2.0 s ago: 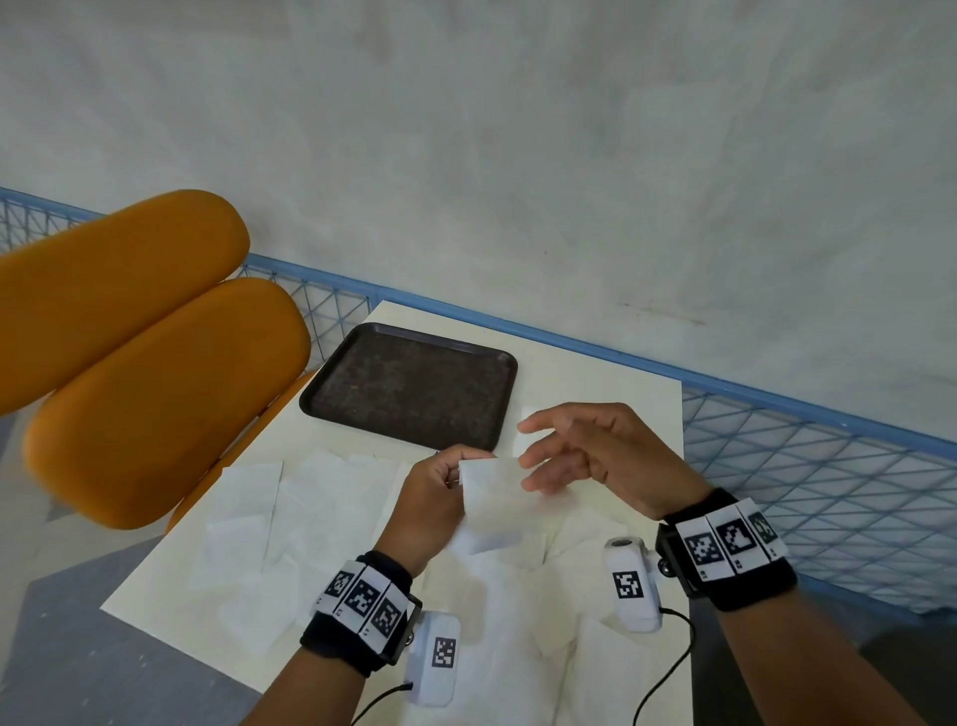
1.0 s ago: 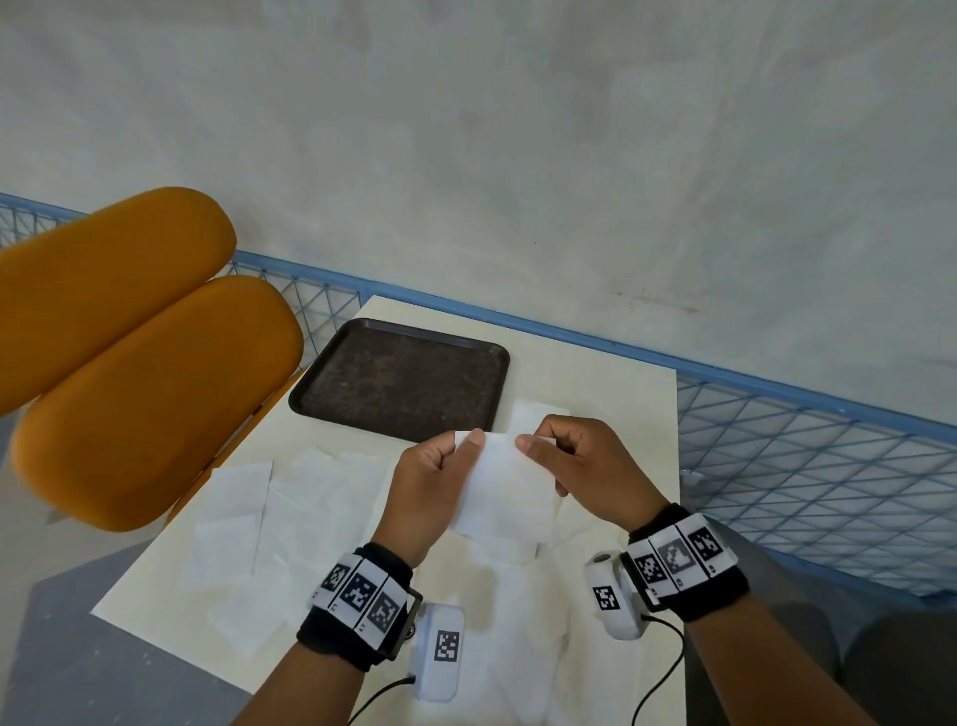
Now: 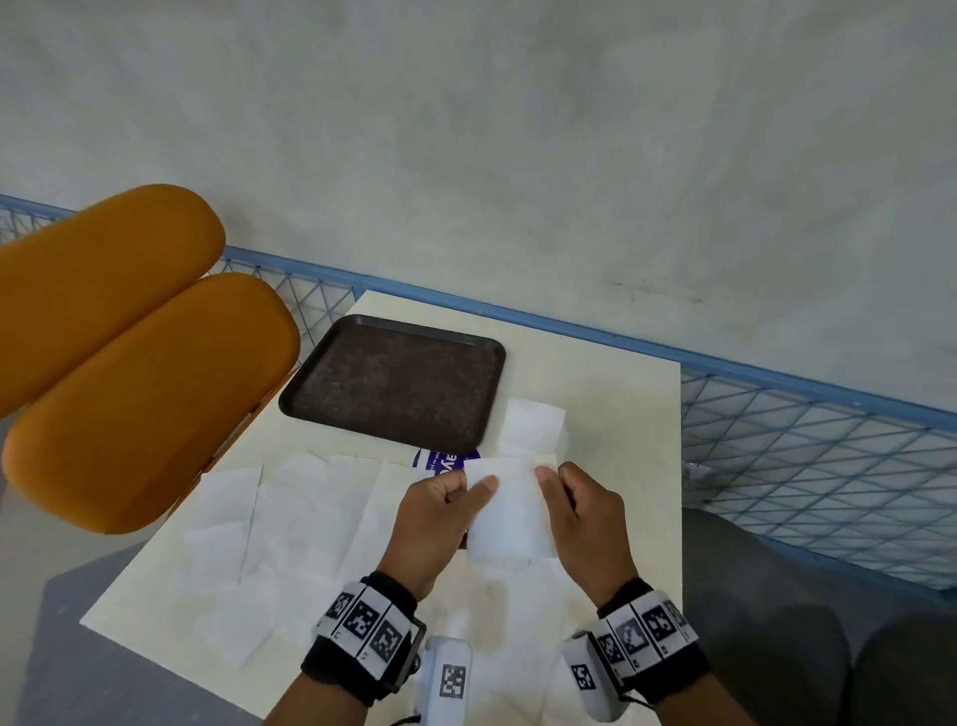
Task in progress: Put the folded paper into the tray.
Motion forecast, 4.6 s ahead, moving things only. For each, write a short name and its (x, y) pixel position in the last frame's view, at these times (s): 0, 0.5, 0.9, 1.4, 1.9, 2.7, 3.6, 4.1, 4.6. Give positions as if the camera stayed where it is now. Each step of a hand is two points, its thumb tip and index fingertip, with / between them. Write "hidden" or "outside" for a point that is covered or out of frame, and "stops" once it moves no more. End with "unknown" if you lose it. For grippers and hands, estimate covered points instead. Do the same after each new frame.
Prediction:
white paper napkin: (505, 509) (503, 476) (488, 470) (529, 425) (527, 426) (511, 426) stops
white paper napkin: hidden hidden hidden (442, 585) (442, 585) (442, 585) (386, 589) (377, 525) (361, 512)
left hand: (494, 477)/(482, 514) (476, 465)/(488, 485) (467, 463)/(484, 475) (372, 635)/(370, 637) (328, 684)/(331, 681) (324, 649)/(324, 665) (316, 596)/(312, 532) (338, 535)/(350, 551) (307, 540)/(329, 537)
right hand: (544, 472)/(572, 511) (526, 466)/(537, 495) (522, 472)/(531, 492) (555, 422)/(553, 427) (557, 423)/(562, 428) (453, 548)/(467, 521) (381, 524)/(379, 524) (361, 432)/(352, 436) (349, 402)/(345, 402)

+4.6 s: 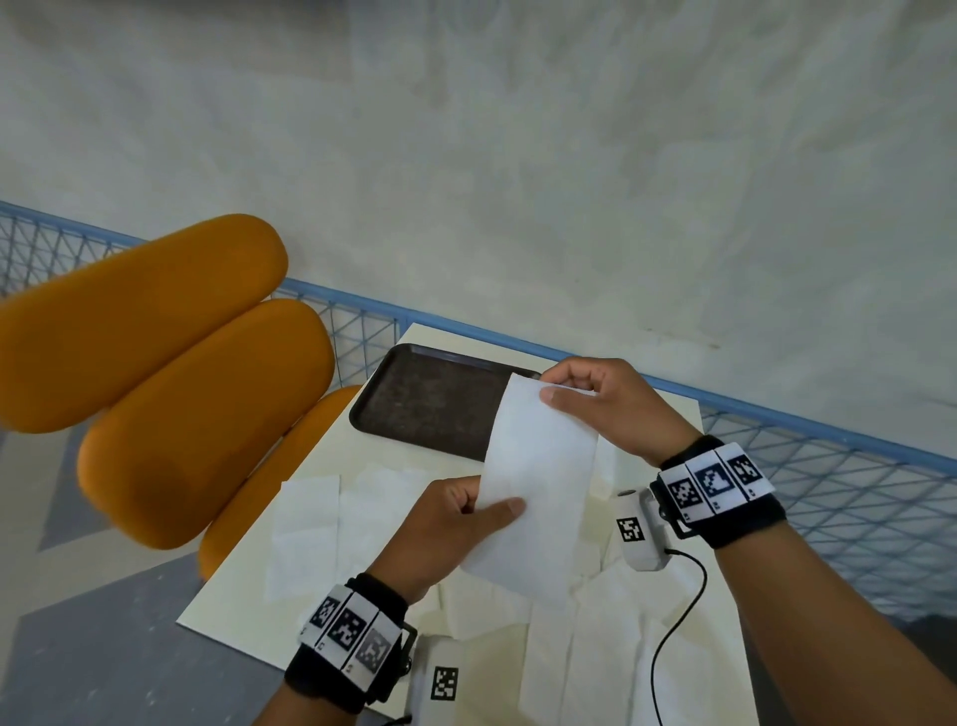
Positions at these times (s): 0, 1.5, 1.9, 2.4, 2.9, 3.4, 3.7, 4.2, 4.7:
white paper napkin: (534, 486) (552, 520) (535, 514) (515, 530) (526, 515) (561, 499) (569, 480) (580, 490) (592, 450)
left hand: (520, 497)/(527, 500) (563, 514)/(574, 504) (535, 491)/(543, 503) unknown
right hand: (545, 391)/(539, 391) (550, 420)/(543, 418) (560, 427)/(551, 413) (530, 471)/(523, 462) (546, 466)/(554, 478) (593, 439)/(615, 470) (584, 463)/(576, 456) (612, 475)/(613, 477) (614, 448)/(616, 451)

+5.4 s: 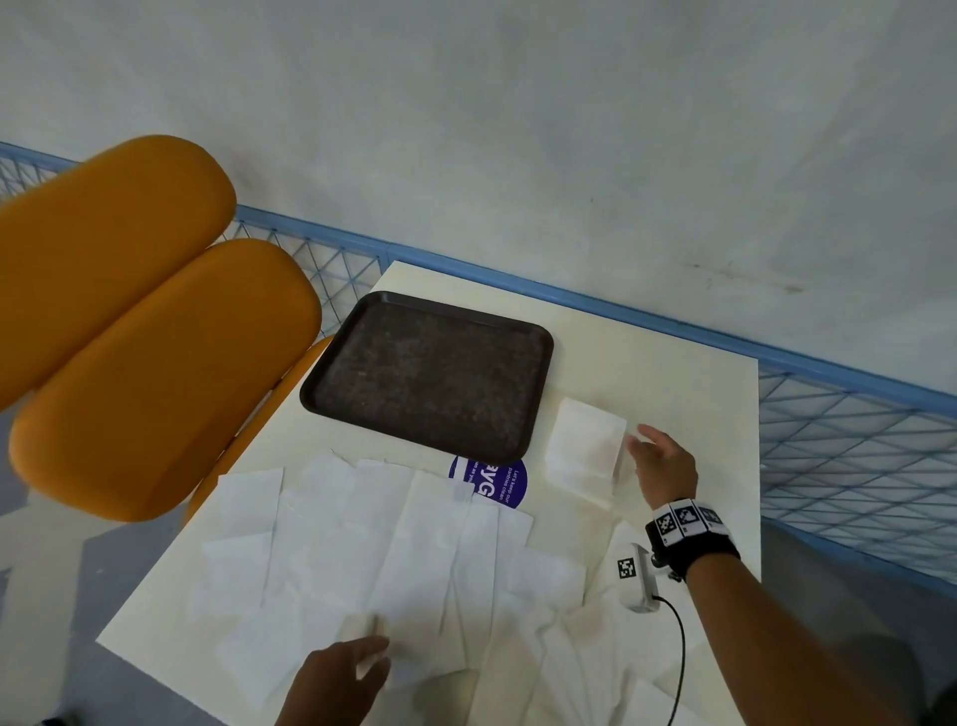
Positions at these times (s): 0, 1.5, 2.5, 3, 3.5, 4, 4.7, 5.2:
white paper napkin: (419, 566) (417, 592) (424, 577) (438, 551) (455, 582) (457, 580) (507, 585) (528, 563)
left hand: (395, 657)/(400, 635) (274, 634)/(286, 625) (260, 644)/(268, 637) (341, 609)/(344, 577) (441, 552)/(457, 555) (451, 529)/(441, 547) (480, 524)/(487, 519) (488, 485)/(480, 532)
right hand: (627, 439)/(632, 433) (453, 552)/(467, 528) (449, 570)/(474, 548) (456, 560)/(467, 545) (497, 577)/(526, 495) (503, 560)/(504, 538) (545, 531)/(551, 536) (582, 491)/(592, 544)

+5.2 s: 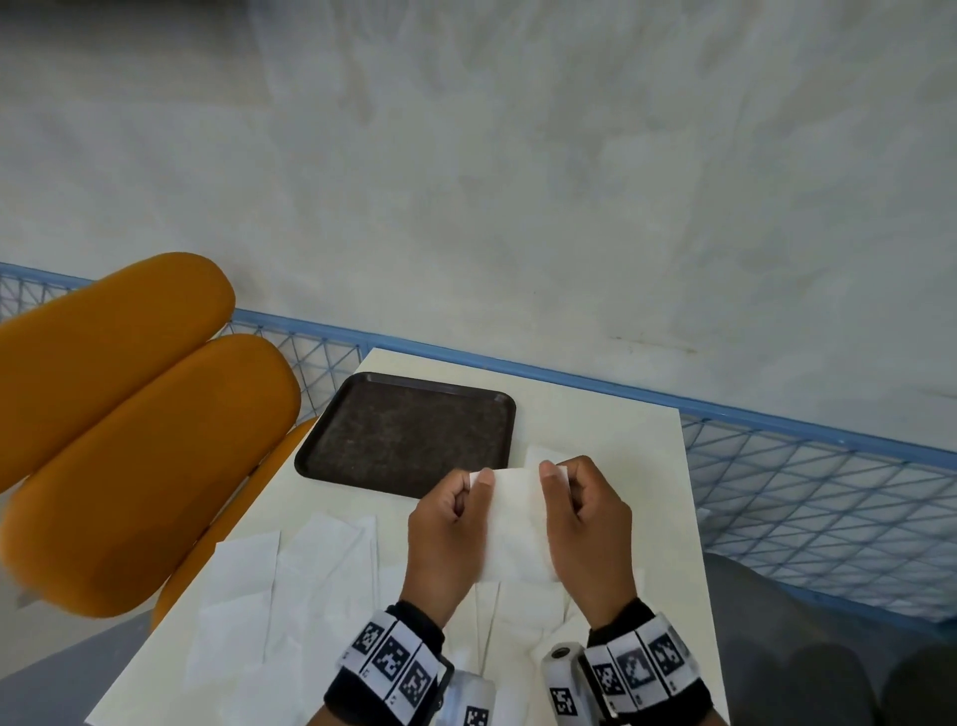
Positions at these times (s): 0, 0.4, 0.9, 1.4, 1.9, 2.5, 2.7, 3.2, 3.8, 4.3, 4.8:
white paper napkin: (517, 524) (516, 537) (556, 479) stops
white paper napkin: hidden hidden (415, 649) (415, 649) (415, 649) (415, 649) (420, 638) (416, 621) (388, 585) (353, 587) (360, 597)
left hand: (483, 472)/(480, 511) (485, 486)/(485, 516) (397, 549)/(414, 564) (345, 699)/(342, 706) (346, 697)/(353, 690) (322, 682)/(332, 681) (306, 669)/(319, 667) (345, 618)/(355, 619) (354, 553)/(341, 586) (326, 544)/(321, 555) (344, 547)/(347, 545)
right hand: (549, 465)/(560, 498) (546, 489)/(553, 517) (581, 479)/(583, 486) (573, 468)/(574, 473) (562, 516)/(565, 510) (428, 628)/(445, 604) (425, 636)/(438, 629) (422, 608)/(426, 575) (408, 564)/(428, 520) (392, 563)/(388, 553) (411, 571)/(404, 576)

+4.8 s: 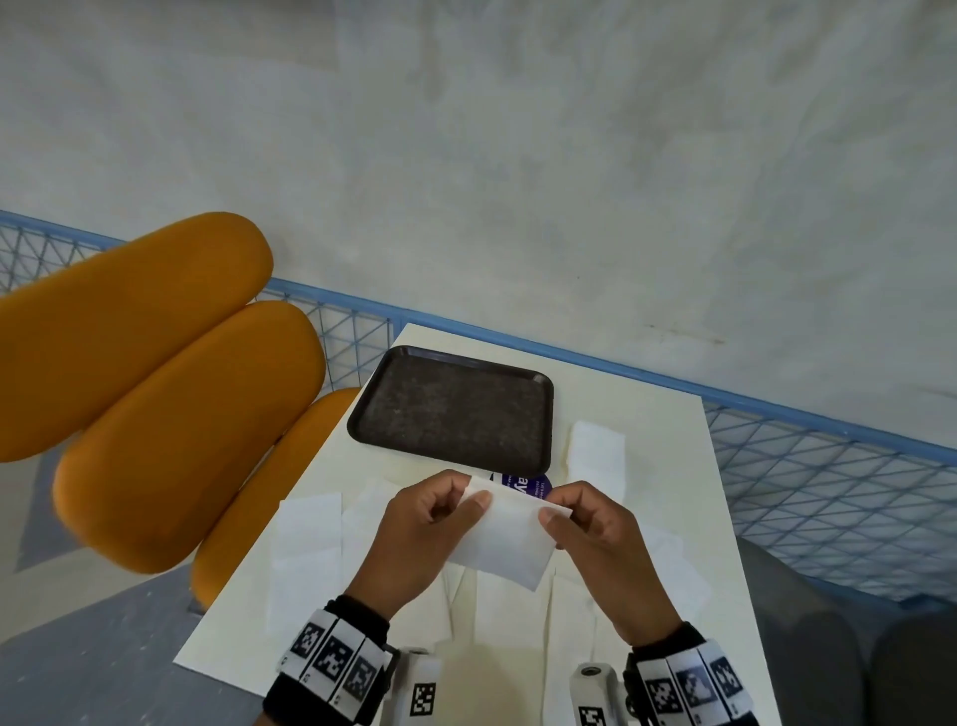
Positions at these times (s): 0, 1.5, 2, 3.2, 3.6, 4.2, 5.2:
white paper napkin: (507, 533) (584, 513) (607, 449) stops
left hand: (485, 490)/(485, 489) (564, 501)/(568, 514) (456, 597)/(456, 596) (437, 656)/(441, 650) unknown
right hand: (545, 514)/(542, 517) (621, 513)/(617, 504) (630, 447)/(630, 446) (600, 455)/(598, 432) (588, 471)/(575, 436) (603, 477)/(598, 447) (500, 566)/(523, 551)

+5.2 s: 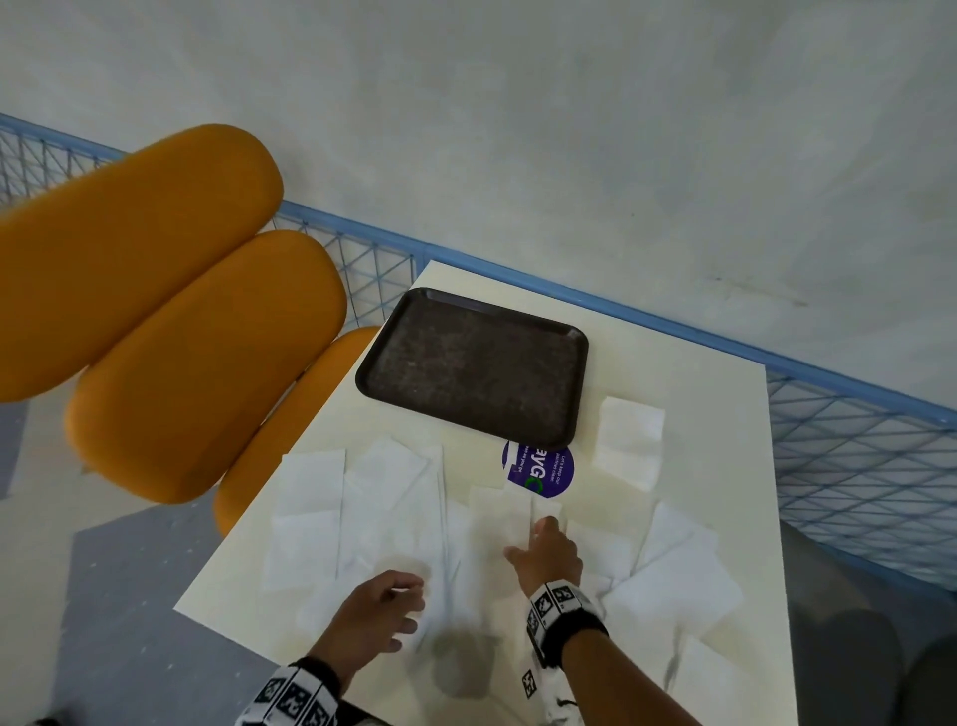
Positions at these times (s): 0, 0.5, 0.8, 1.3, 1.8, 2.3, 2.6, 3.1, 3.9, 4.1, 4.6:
white paper napkin: (495, 557) (513, 552) (532, 513) (584, 513) (578, 503) (587, 504) (586, 520) (569, 516) (561, 527) (564, 529) (626, 445)
left hand: (419, 592)/(424, 590) (424, 562)/(431, 556) (509, 519)/(497, 520) (581, 497)/(566, 519) (575, 490)/(560, 473) (613, 493)/(619, 492) (610, 495)/(622, 499) (564, 470)/(578, 479) (547, 520)/(571, 524) (564, 517)/(568, 532) (479, 566)/(487, 565)
right hand: (506, 546)/(532, 531) (530, 519)/(528, 519) (563, 499)/(560, 510) (625, 509)/(644, 452) (646, 508)/(642, 504) (643, 510)/(640, 495) (626, 500)/(627, 504) (630, 526)/(635, 513) (631, 518)/(622, 515) (622, 514)/(619, 514) (665, 451)/(666, 447)

